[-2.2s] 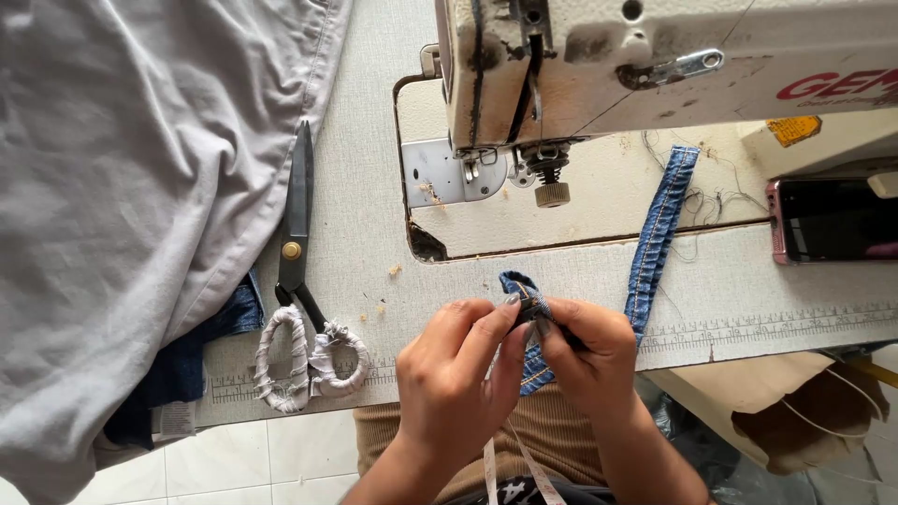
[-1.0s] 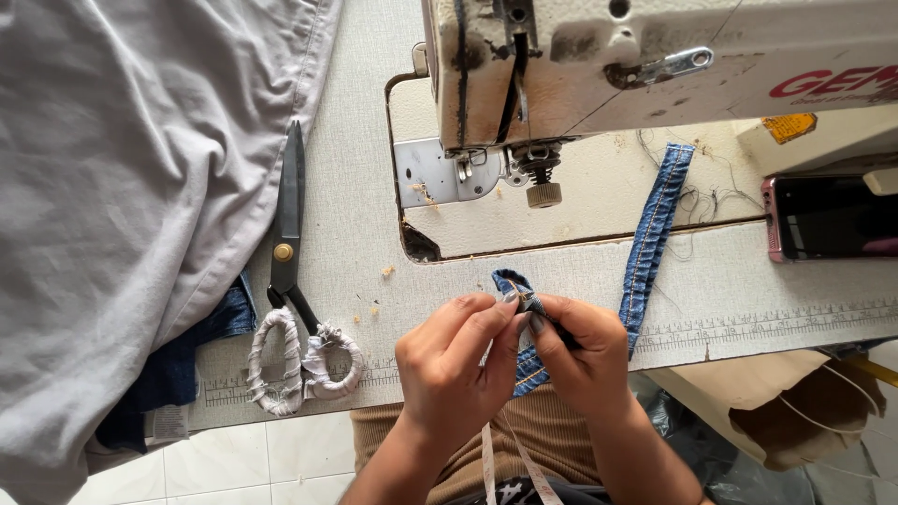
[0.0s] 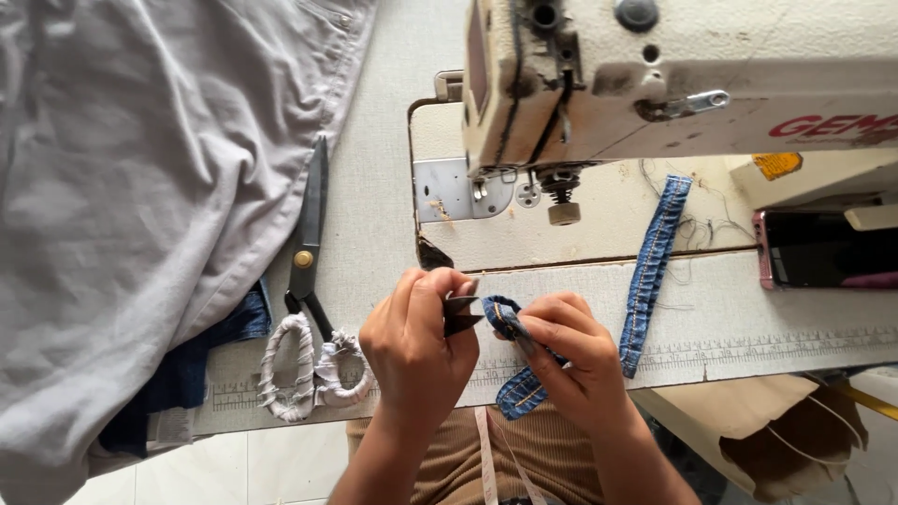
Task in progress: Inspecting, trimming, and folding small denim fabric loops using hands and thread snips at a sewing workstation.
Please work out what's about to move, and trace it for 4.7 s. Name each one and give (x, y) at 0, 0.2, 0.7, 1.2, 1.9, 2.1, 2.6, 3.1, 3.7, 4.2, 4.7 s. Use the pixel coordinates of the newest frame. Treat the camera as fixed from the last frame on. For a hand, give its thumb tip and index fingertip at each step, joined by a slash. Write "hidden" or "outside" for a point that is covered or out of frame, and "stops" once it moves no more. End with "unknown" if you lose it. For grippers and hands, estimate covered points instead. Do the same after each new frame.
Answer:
blue denim loop: (523, 351) (527, 352) (531, 324) (531, 322) (531, 332) (525, 341) (524, 343) (533, 327) (534, 327) (525, 339) (524, 343)
small black thread snips: (459, 314) (393, 281) (502, 337) (509, 333) (475, 314) (497, 336) (449, 291) (508, 334) (515, 331) (463, 334) (490, 337)
left hand: (460, 284)/(459, 291) (424, 275)/(404, 262) (511, 339)/(500, 314) (517, 337)/(507, 318) (532, 342)/(496, 274) (493, 317)/(508, 308) (483, 291)/(454, 268) (516, 336)/(507, 312) (517, 333)/(510, 315) (511, 331)/(497, 286) (518, 326)/(519, 289)
right hand: (524, 339)/(503, 330) (530, 336)/(512, 326) (533, 322)/(531, 315) (533, 324)/(528, 315) (528, 333)/(524, 324) (528, 334)/(524, 323) (536, 331)/(531, 310) (533, 326)/(533, 309) (536, 328)/(533, 309) (529, 336)/(526, 318) (530, 337)/(525, 319)

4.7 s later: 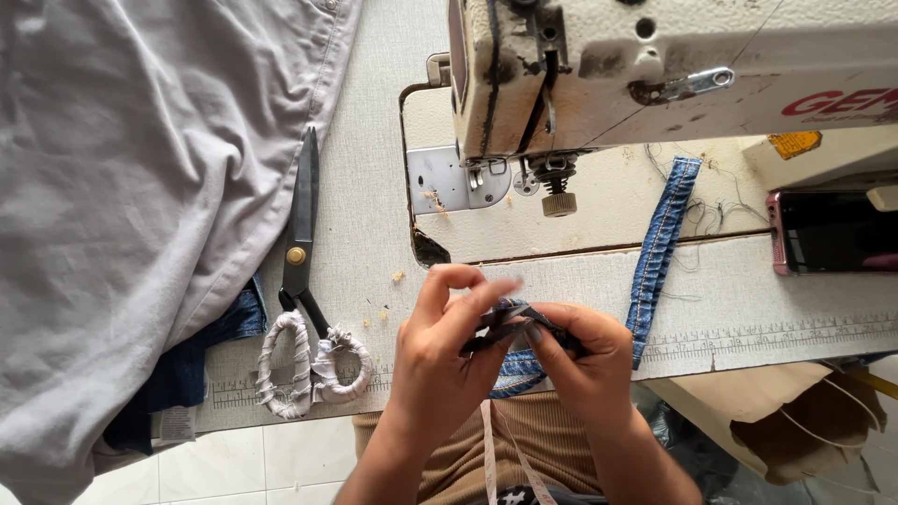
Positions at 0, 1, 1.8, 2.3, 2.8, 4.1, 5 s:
blue denim loop: (523, 337) (509, 274) (510, 282) (558, 273) (538, 269) (508, 304) (566, 276)
small black thread snips: (485, 334) (2, 285) (426, 317) (128, 279) (242, 305) hidden hidden
crinkled golden thread: hidden (162, 257) (210, 256) (238, 256) (144, 228) hidden (44, 307)
left hand: (514, 322)/(514, 283) outside (432, 312)/(434, 303) (132, 244)/(130, 262) (273, 255)/(250, 219) unknown
right hand: (529, 330)/(525, 312) (583, 301)/(567, 280) (511, 322)/(505, 304) (604, 337)/(596, 326) (564, 331)/(567, 280) (554, 335)/(564, 298) (550, 323)/(550, 325)

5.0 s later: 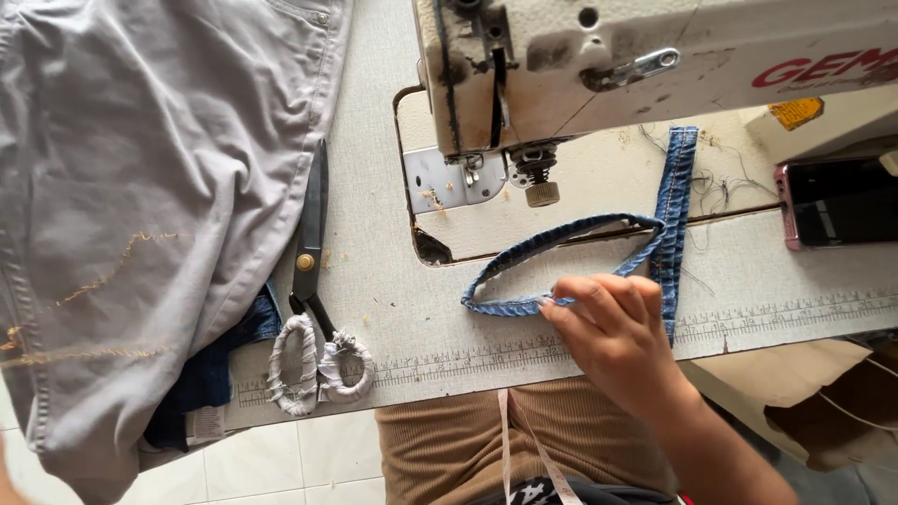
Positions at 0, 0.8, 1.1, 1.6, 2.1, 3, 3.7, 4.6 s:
blue denim loop: (561, 267) (540, 310) (543, 311) (532, 323) (537, 349) (534, 338) (539, 318) (484, 329)
crinkled golden thread: (87, 323) (104, 284) stops
left hand: (87, 325)/(77, 320) (483, 288)/(464, 250) (519, 313)/(514, 311) (518, 354)/(507, 334) (494, 343)/(495, 333) (512, 366)/(503, 340) (472, 343)/(482, 342) (450, 350)/(467, 351)
right hand: (548, 314)/(548, 316) (579, 365)/(596, 364) (567, 341)/(564, 326) (541, 350)/(534, 348) (535, 358)/(540, 353) (519, 364)/(512, 352) (522, 338)/(531, 349) (484, 355)/(500, 356)

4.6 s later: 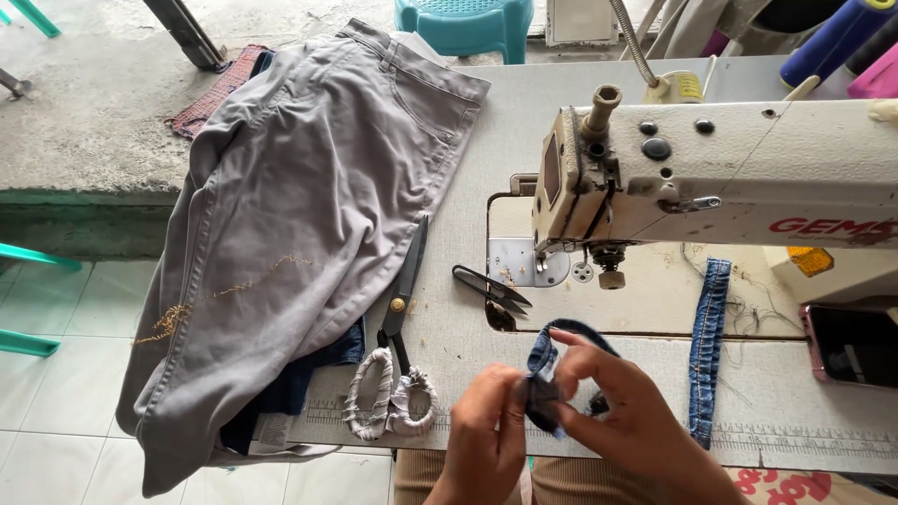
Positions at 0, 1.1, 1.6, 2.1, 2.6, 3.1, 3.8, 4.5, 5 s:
blue denim loop: (553, 376) (589, 372) (604, 378) (600, 382) (598, 364) (586, 358) (591, 362) (587, 367) (592, 384)
left hand: (525, 386)/(535, 393) (578, 380)/(566, 364) (590, 398)/(578, 373) (567, 383)/(568, 385) (561, 369)/(563, 379) (557, 372)/(560, 380) (562, 368)/(561, 368) (572, 370)/(570, 358) (571, 377)/(569, 389)
right hand: (550, 398)/(566, 399) (579, 387)/(571, 378) (597, 384)/(594, 388) (589, 385)/(585, 379) (585, 408)/(585, 408) (591, 385)/(589, 391) (581, 397)/(574, 392) (581, 381)/(579, 382) (585, 404)/(588, 396)

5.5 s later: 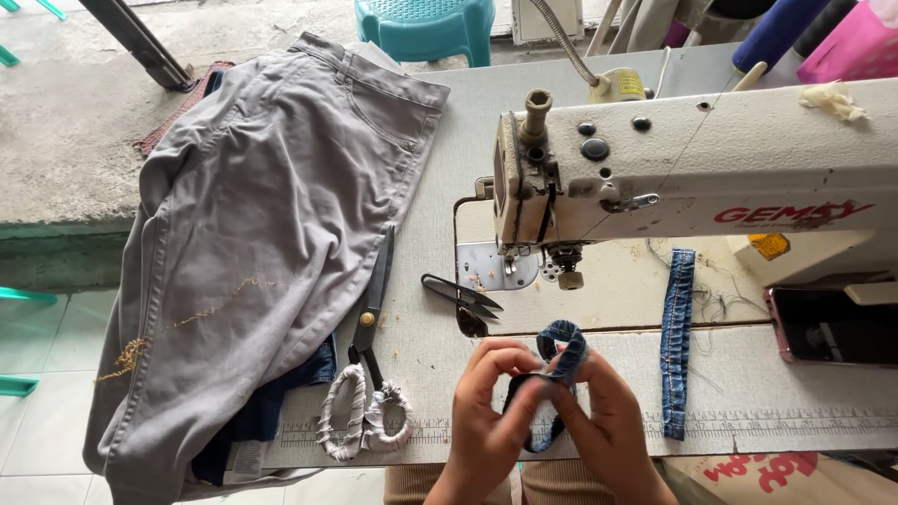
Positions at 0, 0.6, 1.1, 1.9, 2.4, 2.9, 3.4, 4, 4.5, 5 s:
blue denim loop: (551, 379) (564, 389) (560, 400) (563, 392) (573, 376) (579, 366) (552, 335) (561, 355) (570, 364) (561, 370)
left hand: (538, 372)/(536, 376) (549, 383)/(546, 380) (540, 389)/(545, 406) (535, 394)/(539, 393) (539, 391)/(545, 386) (522, 388)/(534, 401) (521, 377)/(526, 384) (534, 374)/(540, 386) (545, 387)/(546, 387) (541, 386)/(539, 394)
right hand: (557, 388)/(548, 368) (557, 391)/(555, 378) (569, 401)/(566, 398) (551, 405)/(549, 380) (549, 405)/(555, 413) (554, 390)/(562, 396) (547, 395)/(546, 397) (566, 398)/(569, 405) (565, 390)/(559, 386) (559, 390)/(557, 388)

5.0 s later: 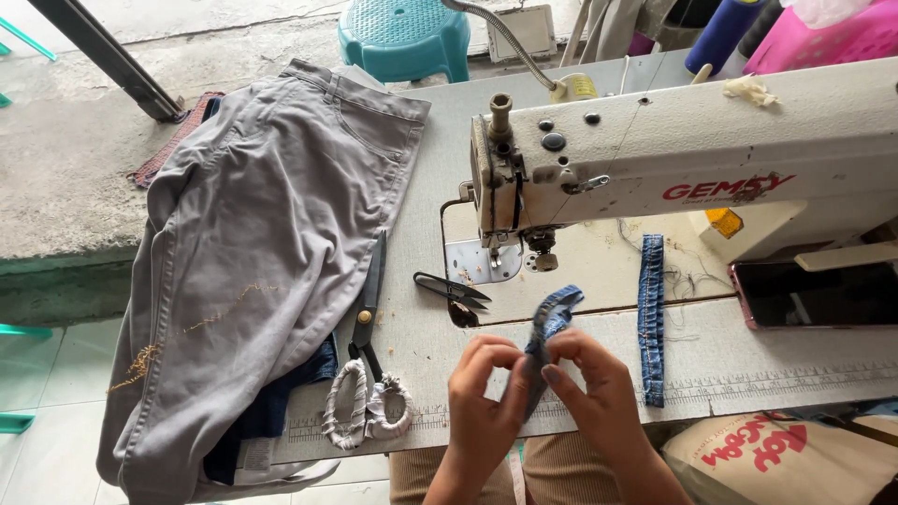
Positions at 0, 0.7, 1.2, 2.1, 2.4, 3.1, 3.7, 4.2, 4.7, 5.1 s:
blue denim loop: (543, 345) (532, 358) (528, 349) (533, 370) (520, 377) (553, 333) (612, 320) (580, 340) (584, 336) (596, 332)
left hand: (525, 358)/(523, 366) (524, 363)/(525, 360) (520, 368)/(521, 371) (522, 353)/(522, 345) (497, 343)/(506, 349) (545, 309)/(549, 313) (616, 359)/(598, 331) (579, 342)/(573, 343) (543, 350)/(545, 353) (549, 330)/(569, 321)
right hand: (543, 365)/(542, 364) (541, 369)/(540, 368) (537, 365)/(527, 362) (538, 364)/(532, 366) (537, 368)/(534, 352) (584, 325)/(579, 326) (597, 366)/(597, 347) (591, 364)/(600, 374) (585, 340)/(583, 327) (551, 350)/(543, 350)

